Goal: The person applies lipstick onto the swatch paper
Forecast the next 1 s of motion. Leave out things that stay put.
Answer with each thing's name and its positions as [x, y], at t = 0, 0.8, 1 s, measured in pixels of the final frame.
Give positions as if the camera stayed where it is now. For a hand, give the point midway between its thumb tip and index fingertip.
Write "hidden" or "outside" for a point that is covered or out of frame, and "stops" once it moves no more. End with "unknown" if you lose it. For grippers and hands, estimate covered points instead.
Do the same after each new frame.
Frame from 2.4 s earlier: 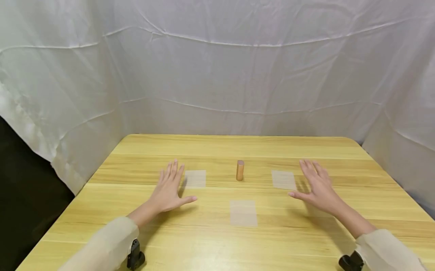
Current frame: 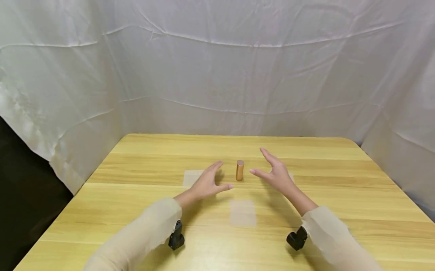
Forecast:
left hand: [229, 173] [239, 171] [241, 172]
right hand: [258, 159] [249, 156] [247, 156]

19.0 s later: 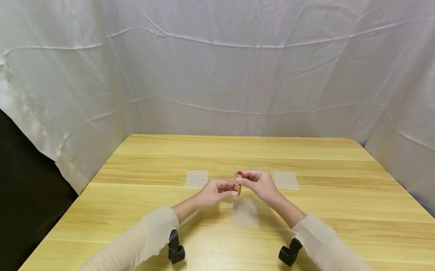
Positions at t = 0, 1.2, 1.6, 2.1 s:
rose-gold lipstick tube: [238, 184] [237, 180] [236, 179] [232, 173]
left hand: [239, 191] [238, 189] [237, 187] [233, 181]
right hand: [237, 178] [236, 175] [235, 173] [233, 167]

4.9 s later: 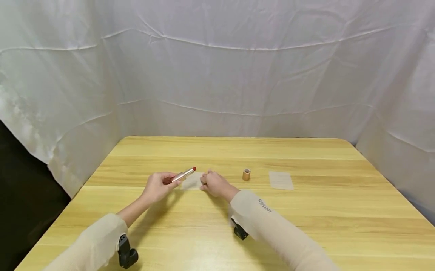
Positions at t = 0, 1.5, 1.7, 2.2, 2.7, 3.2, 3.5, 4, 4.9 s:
rose-gold lipstick tube: [183, 175] [187, 172] [187, 172] [188, 170] [190, 172] stops
left hand: [181, 181] [186, 173] [185, 173] [187, 171] [191, 172] [192, 175] stops

